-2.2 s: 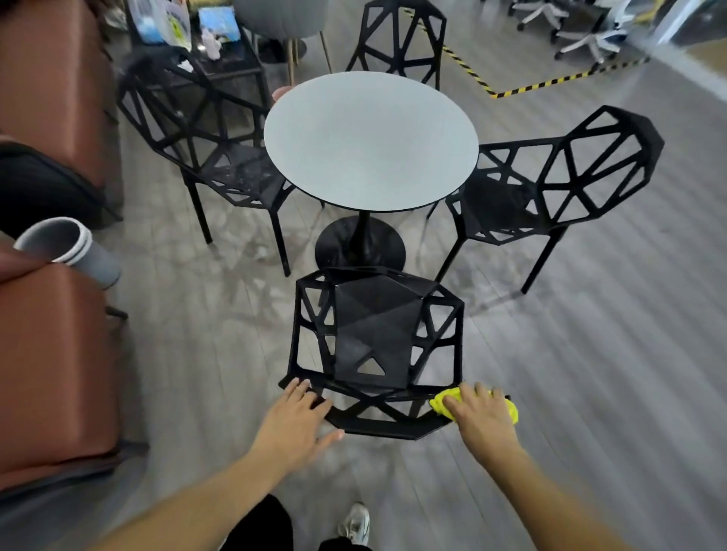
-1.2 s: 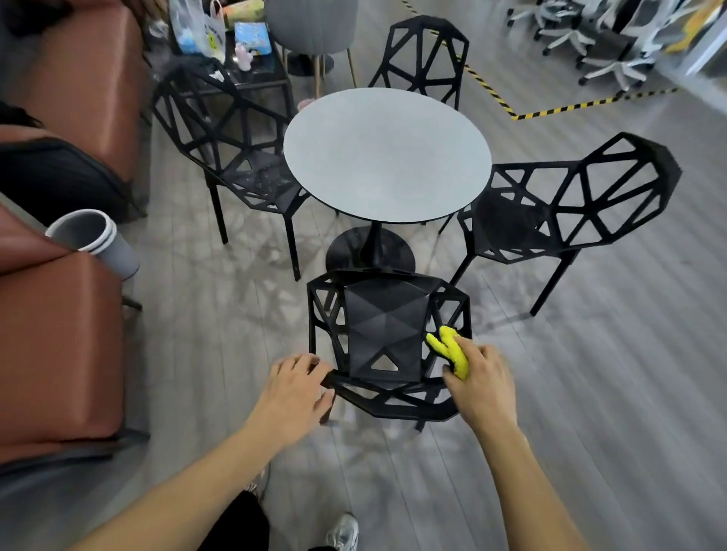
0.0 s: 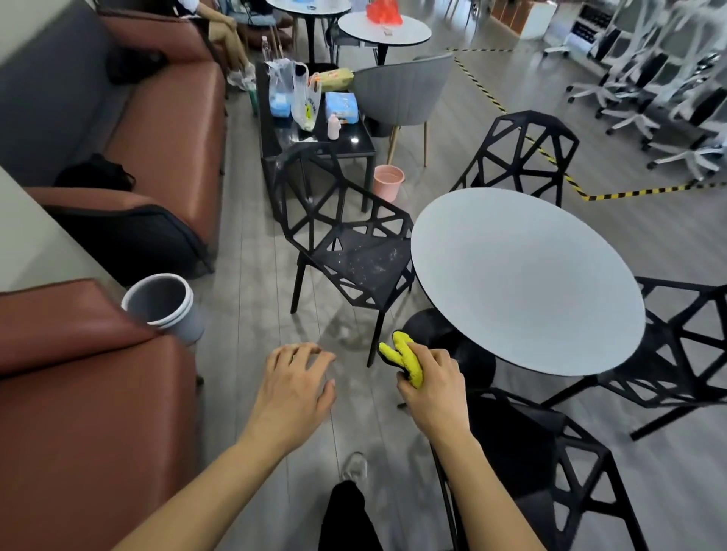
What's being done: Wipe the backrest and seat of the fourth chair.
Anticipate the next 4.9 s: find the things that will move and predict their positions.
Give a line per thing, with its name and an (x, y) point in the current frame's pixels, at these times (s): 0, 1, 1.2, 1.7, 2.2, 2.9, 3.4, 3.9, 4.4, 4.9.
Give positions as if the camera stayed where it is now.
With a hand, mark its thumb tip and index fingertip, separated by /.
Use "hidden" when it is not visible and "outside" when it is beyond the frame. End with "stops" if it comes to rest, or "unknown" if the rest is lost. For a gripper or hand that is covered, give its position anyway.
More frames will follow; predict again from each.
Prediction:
yellow cleaning cloth: (404, 357) (356, 204) (359, 201) (379, 211) (385, 218) (396, 242) (395, 279) (379, 339) (335, 407) (292, 427)
black geometric lattice chair with white specks: (341, 241) (341, 241) (341, 241) (329, 236) (329, 239) (332, 247) (328, 264) (326, 286) (322, 322) (315, 332)
left hand: (328, 381)/(327, 364) (307, 233)/(307, 227) (313, 236)/(314, 231) (326, 266)/(325, 269) (319, 265)/(315, 267) (300, 269)/(298, 271) (280, 271)/(278, 274) (271, 272)/(273, 275) (273, 285)/(284, 277) (273, 285)/(289, 272)
right hand: (402, 376)/(407, 344) (355, 213)/(360, 202) (359, 208)/(363, 200) (378, 217)/(381, 213) (383, 220)/(389, 216) (391, 236)/(400, 234) (393, 276)/(405, 275) (379, 329)/(391, 332) (344, 400)/(337, 410) (301, 423)/(298, 433)

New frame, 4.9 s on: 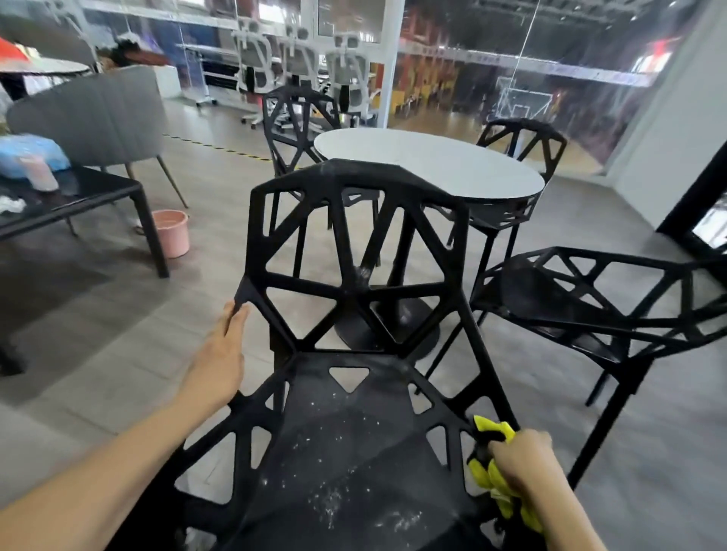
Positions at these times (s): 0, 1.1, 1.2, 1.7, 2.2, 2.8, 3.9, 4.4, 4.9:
yellow cleaning cloth: (494, 466) (427, 140) (408, 164) (325, 168) (414, 173) (410, 177) (439, 193) (290, 172) (290, 177)
black geometric lattice chair with white specks: (350, 358) (365, 335) (365, 330) (361, 333) stops
left hand: (228, 355)/(245, 308) (318, 180)/(316, 183) (319, 178)/(314, 191) (310, 178)/(307, 190) (309, 179)/(309, 181) (302, 178)/(299, 187) (299, 177)/(298, 184) (276, 196)/(283, 191) (255, 270)/(267, 270)
right hand: (495, 445)/(512, 457) (420, 145)/(436, 123) (404, 161)/(414, 149) (324, 169)/(334, 164) (415, 167)/(429, 170) (414, 181)/(426, 170) (448, 197)/(463, 187) (296, 177)/(298, 165) (278, 195)/(277, 171)

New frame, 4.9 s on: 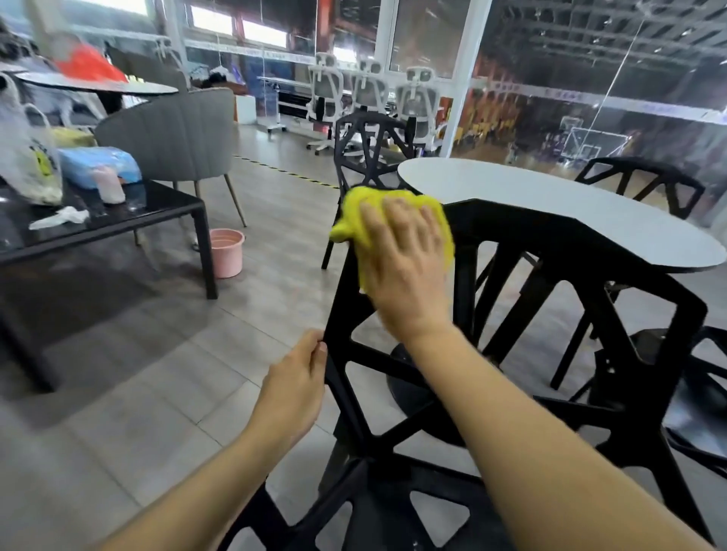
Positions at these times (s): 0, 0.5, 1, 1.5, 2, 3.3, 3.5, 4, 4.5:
yellow cleaning cloth: (389, 218) (426, 204) (337, 336) (362, 307) (357, 342) (457, 406) (479, 346) (463, 378) (433, 259)
left hand: (321, 342)/(336, 345) (321, 341)/(334, 348) (307, 354)/(319, 372) (313, 347)/(330, 342) (313, 350)/(321, 364) (384, 312)/(391, 259) (384, 314)/(390, 259) (387, 321)/(391, 261) (384, 325)/(391, 278)
right hand: (369, 242)/(371, 208) (418, 234)/(423, 192) (342, 356)/(336, 322) (360, 331)/(365, 290) (359, 377)/(364, 321) (486, 428)/(477, 390) (504, 367)/(502, 329) (487, 395)/(468, 363) (442, 289)/(453, 245)

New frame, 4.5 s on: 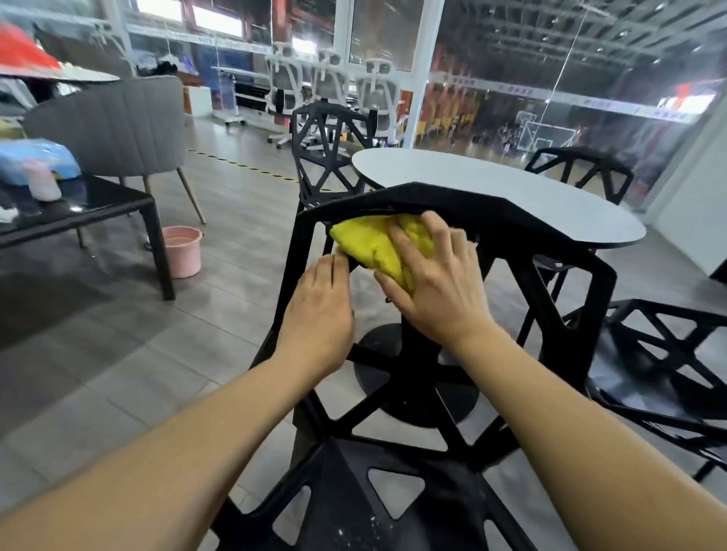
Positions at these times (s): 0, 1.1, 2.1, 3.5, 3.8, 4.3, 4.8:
yellow cleaning cloth: (378, 241) (389, 363) (442, 271) (530, 371) (497, 293) (556, 304) (482, 407)
left hand: (335, 308)/(340, 262) (342, 300)/(340, 240) (350, 366)/(357, 343) (404, 385)/(398, 341) (401, 382)/(398, 340) (403, 385)/(400, 340) (402, 388)/(400, 338)
right hand: (388, 270)/(397, 226) (397, 372)/(402, 350) (456, 286)/(463, 257) (564, 380)/(552, 349) (530, 311)/(517, 278) (590, 318)/(588, 286) (501, 416)/(513, 396)

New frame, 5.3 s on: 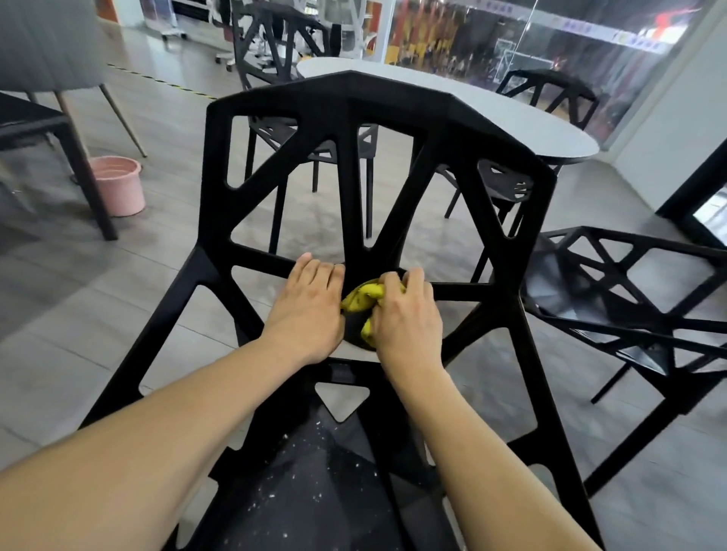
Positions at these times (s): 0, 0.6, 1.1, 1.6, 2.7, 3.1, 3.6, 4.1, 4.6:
yellow cleaning cloth: (367, 303) (410, 288) (488, 248) (366, 316) (363, 284) (245, 282) (234, 335) (251, 379) (287, 347)
left hand: (342, 308)/(341, 258) (342, 304)/(341, 255) (340, 306)/(342, 258) (340, 306)/(343, 258) (286, 348)/(298, 304) (142, 337)/(167, 311) (138, 337)/(164, 312) (135, 335)/(159, 307) (140, 335)/(168, 309)
right hand: (388, 308)/(393, 290) (429, 313)/(436, 291) (511, 267)/(517, 230) (375, 295)/(385, 282) (364, 272)/(371, 248) (252, 282)/(246, 248) (243, 337)/(238, 310) (262, 362)/(261, 347) (299, 335)/(309, 318)

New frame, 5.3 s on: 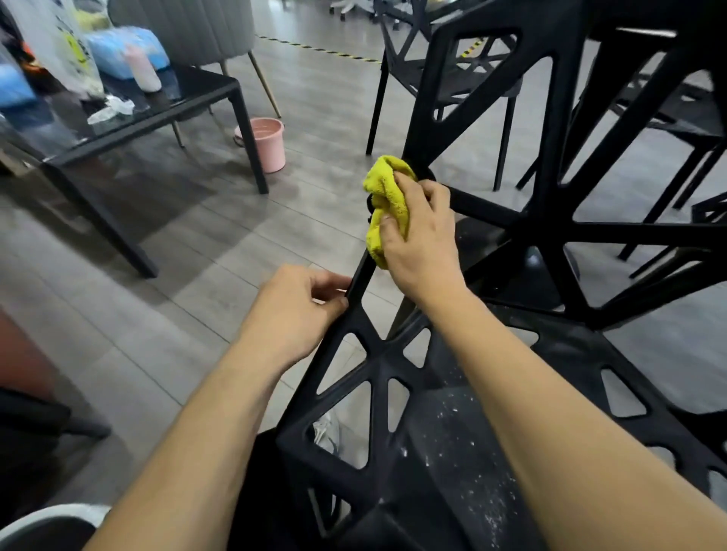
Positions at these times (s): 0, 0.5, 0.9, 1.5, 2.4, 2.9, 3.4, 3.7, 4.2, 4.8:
yellow cleaning cloth: (386, 204) (347, 301) (354, 284) (337, 357) (410, 318) (425, 304) (419, 331) (349, 395) (410, 335) (411, 348)
left hand: (345, 304)/(362, 286) (318, 326)/(342, 316) (311, 294)/(332, 299) (316, 278)/(351, 298) (372, 285)/(373, 287) (368, 300)/(374, 292) (371, 294)/(373, 288) (369, 297)/(374, 290) (362, 293)/(375, 280) (363, 291)/(374, 280)
right hand: (388, 213)/(396, 178) (354, 319)/(354, 276) (358, 296)/(369, 264) (328, 407)/(350, 340) (405, 311)/(416, 283) (424, 294)/(433, 279) (408, 339)/(431, 330) (329, 403)/(362, 390) (417, 321)/(433, 318) (415, 327)/(432, 325)

